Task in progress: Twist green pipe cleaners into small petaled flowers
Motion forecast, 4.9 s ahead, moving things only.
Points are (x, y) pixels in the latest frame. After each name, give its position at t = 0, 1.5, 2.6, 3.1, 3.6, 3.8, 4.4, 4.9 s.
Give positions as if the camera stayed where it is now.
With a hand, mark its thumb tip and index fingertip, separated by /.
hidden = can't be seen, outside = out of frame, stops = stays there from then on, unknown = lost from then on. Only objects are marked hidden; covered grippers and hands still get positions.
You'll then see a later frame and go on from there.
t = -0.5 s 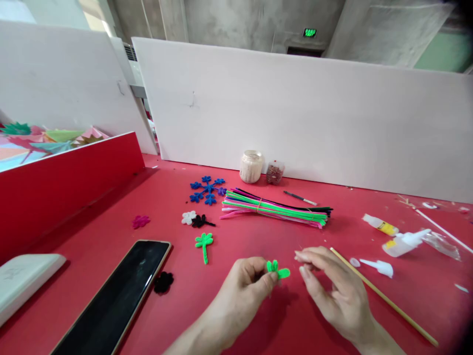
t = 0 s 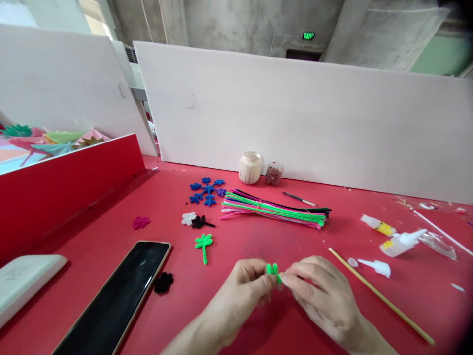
green pipe cleaner with looped petals: (274, 273) (276, 272) (280, 286) (291, 291) (281, 284) (283, 288) (276, 268) (271, 267)
left hand: (282, 277)/(275, 290) (280, 272)/(273, 295) (290, 290)/(273, 309) (282, 303)/(287, 322) (291, 287)/(277, 305) (295, 292)/(279, 309) (280, 270)/(276, 289) (285, 268)/(282, 281)
right hand: (295, 285)/(282, 279) (286, 275)/(287, 285) (297, 295)/(287, 301) (290, 288)/(294, 295) (300, 294)/(288, 291) (299, 295)/(292, 304) (284, 260)/(286, 278) (279, 263)/(279, 274)

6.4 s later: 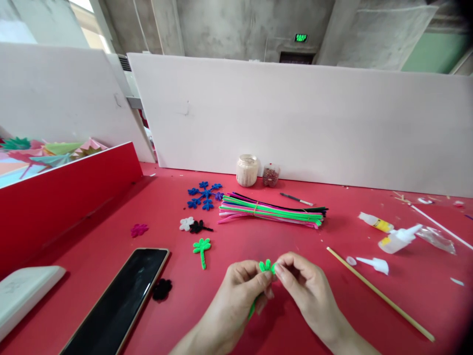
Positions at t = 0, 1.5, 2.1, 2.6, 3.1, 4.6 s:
green pipe cleaner with looped petals: (268, 269) (265, 269) (265, 273) (264, 273) (263, 277) (262, 283)
left hand: (276, 271)/(275, 289) (257, 257)/(260, 260) (265, 261)/(266, 275) (264, 261)/(264, 276) (269, 266)/(261, 284) (269, 268)/(261, 285)
right hand: (277, 266)/(278, 277) (263, 281)/(263, 292) (265, 286)/(267, 298) (267, 287)/(270, 304) (279, 292)/(278, 307) (271, 291)/(270, 301)

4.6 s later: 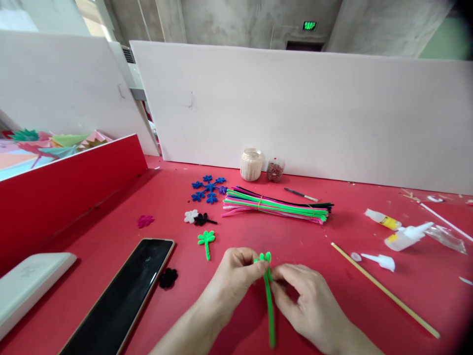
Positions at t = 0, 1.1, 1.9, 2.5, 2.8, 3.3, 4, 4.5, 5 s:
green pipe cleaner with looped petals: (267, 275) (272, 278) (276, 285) (272, 273) (273, 270) (270, 261) (271, 265) (271, 270) (274, 266)
left hand: (274, 261)/(266, 277) (278, 264)/(271, 272) (282, 270)/(271, 289) (277, 258)/(266, 280) (277, 258)/(266, 278) (280, 262)/(264, 281) (280, 268)/(277, 294) (275, 257)/(264, 278) (279, 268)/(265, 287)
right hand: (275, 283)/(274, 293) (275, 277)/(278, 296) (281, 288)/(288, 301) (282, 274)/(274, 275) (284, 272)/(276, 272) (284, 273)/(275, 275) (276, 278)/(274, 290) (283, 272)/(273, 267) (283, 274)/(285, 288)

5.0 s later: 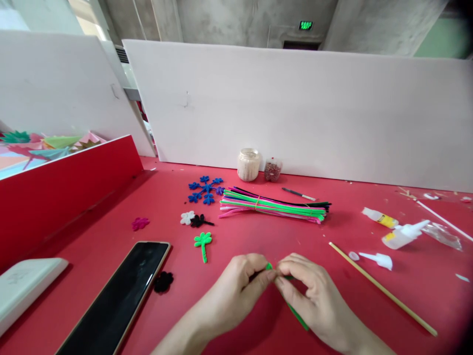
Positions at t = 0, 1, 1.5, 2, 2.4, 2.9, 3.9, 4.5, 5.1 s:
green pipe cleaner with looped petals: (271, 268) (274, 283) (275, 280) (274, 281) (273, 280) (280, 299) (282, 280) (277, 269) (277, 270)
left hand: (275, 270)/(261, 290) (276, 274)/(257, 289) (276, 272)/(261, 291) (272, 272)/(262, 290) (274, 267)/(259, 286) (279, 277)/(268, 297) (285, 275)/(282, 297) (280, 270)/(280, 288) (280, 267)/(281, 291)
right hand: (280, 276)/(282, 291) (278, 290)/(278, 288) (282, 285)/(282, 304) (280, 282)/(274, 285) (280, 279)/(274, 283) (278, 291)/(278, 303) (283, 264)/(277, 273) (280, 269)/(268, 267) (279, 269)/(278, 280)

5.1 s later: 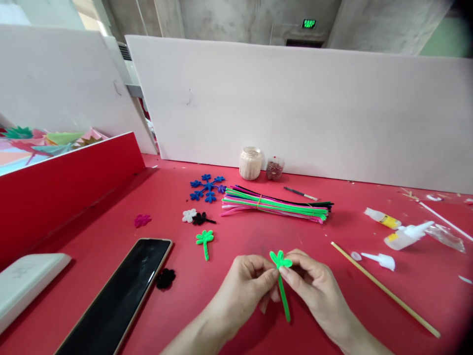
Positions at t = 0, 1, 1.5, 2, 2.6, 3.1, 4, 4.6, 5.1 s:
green pipe cleaner with looped petals: (280, 268) (276, 263) (277, 268) (277, 270) (279, 275) (276, 271) (281, 273) (281, 276) (271, 259)
left hand: (283, 266)/(283, 290) (279, 264)/(280, 280) (280, 263)/(273, 289) (278, 269)/(269, 291) (281, 274)/(275, 293) (284, 271)/(279, 291) (280, 283)/(284, 304) (289, 282)/(289, 299) (281, 259)/(281, 275)
right hand: (282, 267)/(280, 278) (279, 270)/(276, 286) (281, 273)/(292, 289) (283, 277)/(291, 288) (285, 287)/(296, 296) (283, 285)/(294, 297) (283, 280)/(287, 294) (284, 287)/(287, 304) (282, 261)/(284, 279)

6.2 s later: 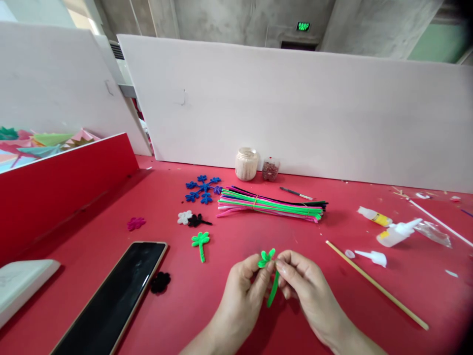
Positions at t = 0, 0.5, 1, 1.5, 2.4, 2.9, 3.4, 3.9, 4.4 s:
left hand: (279, 264)/(281, 280) (276, 258)/(274, 275) (280, 262)/(280, 276) (279, 262)/(277, 287) (283, 270)/(283, 289) (278, 265)/(280, 281) (276, 267)/(280, 282) (282, 269)/(287, 282) (279, 266)/(280, 285)
right hand: (277, 261)/(278, 273) (278, 261)/(276, 269) (277, 263)/(282, 277) (280, 263)/(283, 278) (282, 263)/(284, 281) (281, 270)/(282, 285) (281, 270)/(285, 284) (281, 265)/(282, 280) (280, 267)/(286, 286)

